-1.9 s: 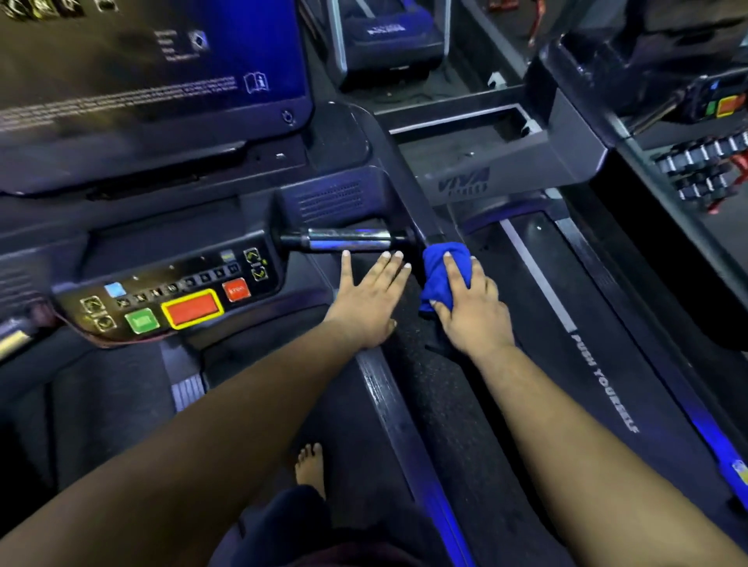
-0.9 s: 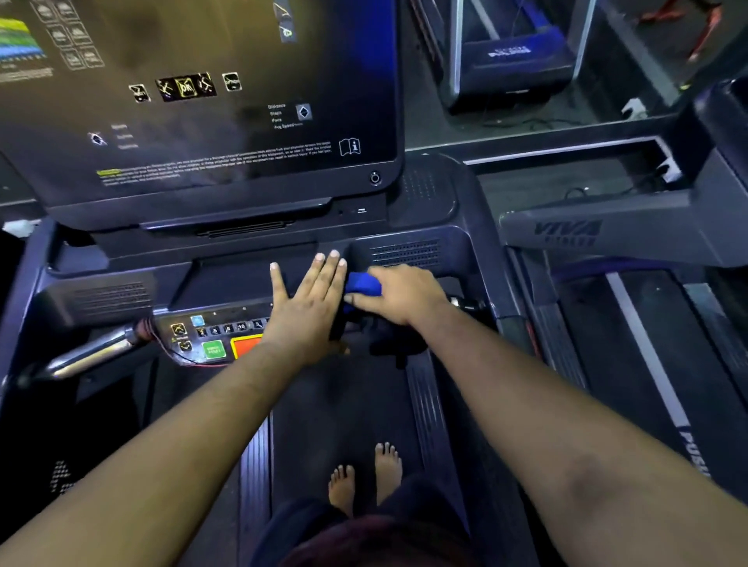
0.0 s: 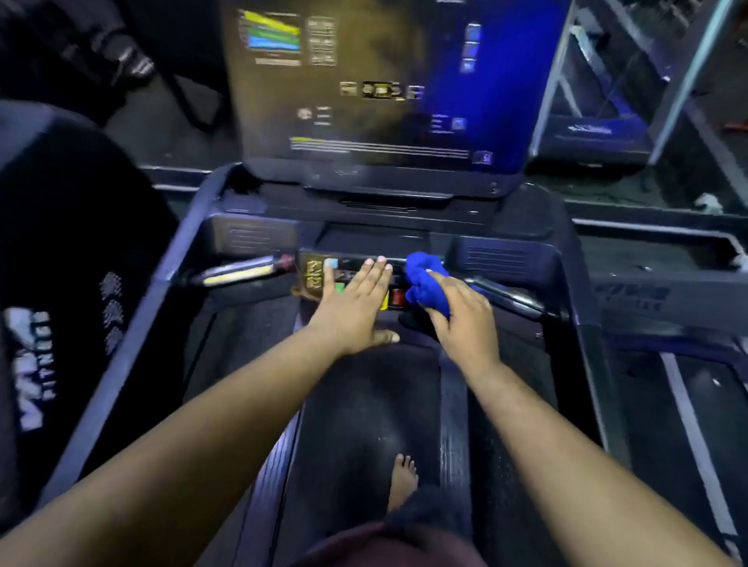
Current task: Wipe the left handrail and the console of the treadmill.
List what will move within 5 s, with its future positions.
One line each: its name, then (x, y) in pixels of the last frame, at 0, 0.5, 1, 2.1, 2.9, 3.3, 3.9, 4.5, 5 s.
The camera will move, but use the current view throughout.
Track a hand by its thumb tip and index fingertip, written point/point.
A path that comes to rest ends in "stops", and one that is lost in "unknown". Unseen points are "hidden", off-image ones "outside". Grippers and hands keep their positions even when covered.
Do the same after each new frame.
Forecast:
blue and black towel: (425, 286) (81, 441) (50, 470) (40, 541) (126, 396) (120, 377) (128, 328) (176, 324) (163, 356)
left hand: (392, 338)/(377, 265) (81, 498)/(29, 448) outside outside (69, 440)/(77, 400) (86, 413)/(85, 380) (82, 413)/(74, 379) (87, 418)/(90, 378) (87, 415)/(93, 378)
right hand: (417, 311)/(420, 279) (90, 465)/(85, 420) outside/(32, 464) (11, 542)/(94, 475) (99, 404)/(148, 375) (88, 396)/(132, 358) (98, 348)/(116, 320) (152, 315)/(166, 317) (146, 357)/(155, 358)

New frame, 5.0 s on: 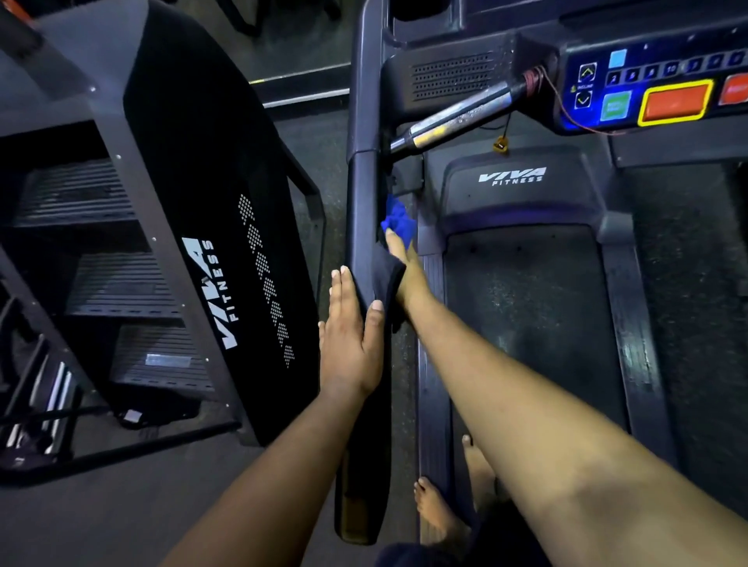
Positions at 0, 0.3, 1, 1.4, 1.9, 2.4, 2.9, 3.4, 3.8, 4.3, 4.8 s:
blue and black towel: (395, 240) (401, 361) (369, 216) (395, 134) (416, 133) (429, 125) (422, 115) (367, 176) (359, 340) outside outside
left hand: (374, 303)/(344, 270) (370, 303)/(343, 272) (373, 303)/(343, 270) (385, 286)/(343, 250) (405, 191)/(373, 143) (404, 189)/(370, 143) (405, 186)/(367, 139) (354, 210)/(326, 181) (340, 408)/(323, 358) outside outside
right hand: (384, 241)/(381, 246) (371, 370)/(375, 364) (364, 230)/(367, 187) (384, 165)/(398, 124) (411, 172)/(424, 127) (423, 143)/(450, 111) (405, 119)/(437, 112) (351, 206)/(345, 187) (343, 377)/(336, 351) outside outside/(300, 535)

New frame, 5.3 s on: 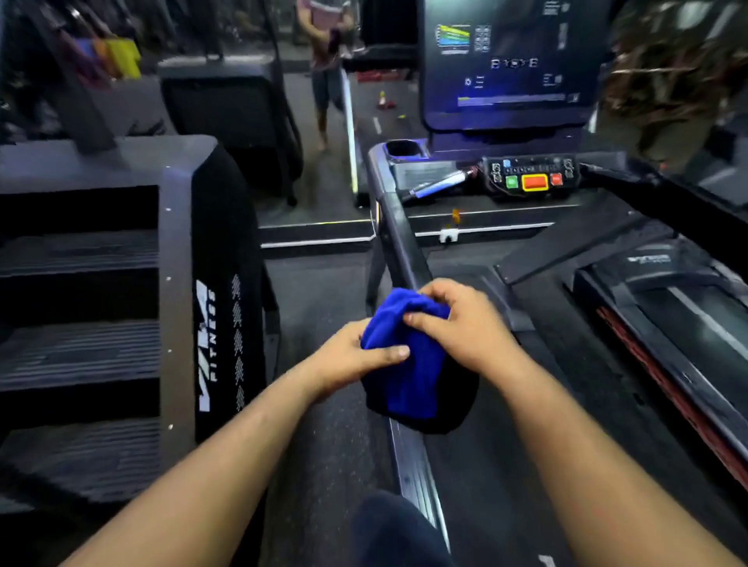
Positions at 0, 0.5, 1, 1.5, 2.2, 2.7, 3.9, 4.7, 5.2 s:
blue and black towel: (415, 360) (403, 351) (400, 303) (404, 299) (402, 268) (391, 235) (370, 177) (392, 152) (389, 155)
left hand: (406, 352)/(407, 339) (399, 325)/(391, 324) (394, 282)/(396, 256) (391, 265)/(412, 252) (381, 252)/(399, 224) (366, 225)/(382, 200) (353, 152)/(367, 142) (379, 132)/(398, 129) (383, 122)/(403, 124)
right hand: (406, 318)/(417, 310) (411, 320)/(431, 294) (400, 309)/(408, 266) (390, 305)/(416, 269) (392, 277)/(415, 238) (387, 247)/(404, 214) (367, 170)/(391, 155) (378, 140)/(402, 149) (385, 136)/(397, 152)

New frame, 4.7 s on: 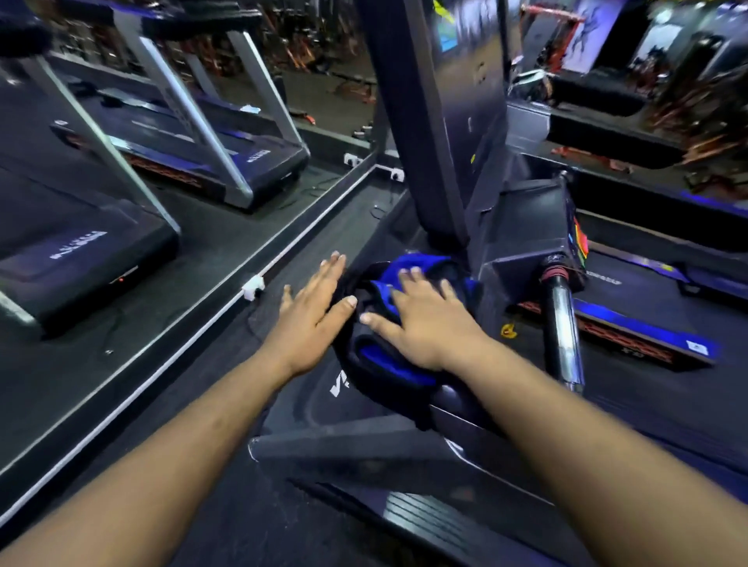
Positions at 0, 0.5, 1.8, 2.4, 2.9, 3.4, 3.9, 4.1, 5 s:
blue and black towel: (407, 321) (385, 325) (428, 324) (408, 320) (383, 336) (443, 342) (474, 377) (506, 393) outside
left hand: (349, 299)/(343, 257) (336, 270)/(345, 241) (367, 277)/(371, 237) (372, 283)/(377, 243) (359, 267)/(366, 237) (403, 328)/(410, 269) (447, 378)/(454, 313) (449, 382)/(456, 313) outside
right hand: (361, 317)/(389, 295) (340, 291)/(371, 302) (401, 323)/(422, 282) (372, 317)/(422, 285) (353, 309)/(376, 308) (399, 371)/(446, 327) (454, 383)/(489, 363) (497, 423)/(520, 381) outside

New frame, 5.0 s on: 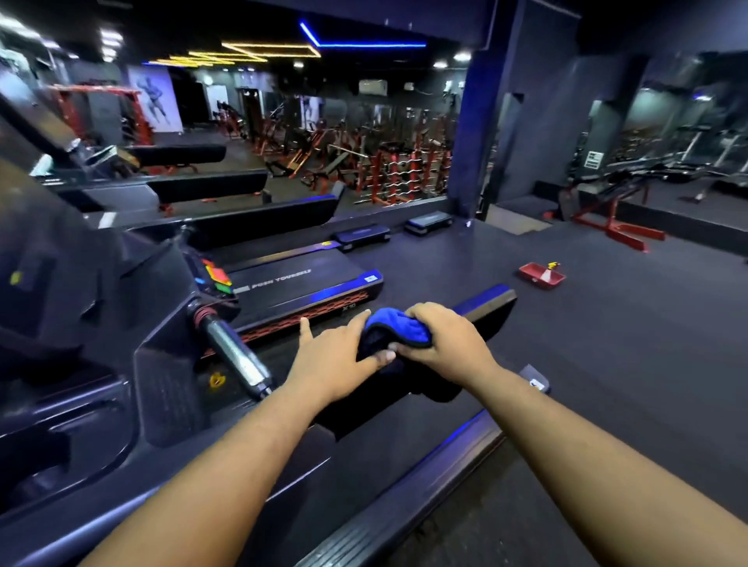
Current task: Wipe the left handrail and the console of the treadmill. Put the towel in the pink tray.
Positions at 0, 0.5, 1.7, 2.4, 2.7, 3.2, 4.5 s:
blue and black towel: (400, 341) (565, 287) (666, 268) (674, 247) (663, 227) (650, 200) (574, 216)
left hand: (398, 344)/(378, 312) (546, 274)/(530, 279) (638, 235)/(616, 241) (682, 228)/(679, 232) (666, 219)/(670, 217) (646, 181)/(651, 192) (569, 216)/(566, 217)
right hand: (398, 340)/(414, 324) (569, 252)/(571, 269) (714, 237)/(716, 245) (683, 234)/(677, 235) (678, 224)/(679, 211) (660, 193)/(657, 195) (578, 214)/(578, 215)

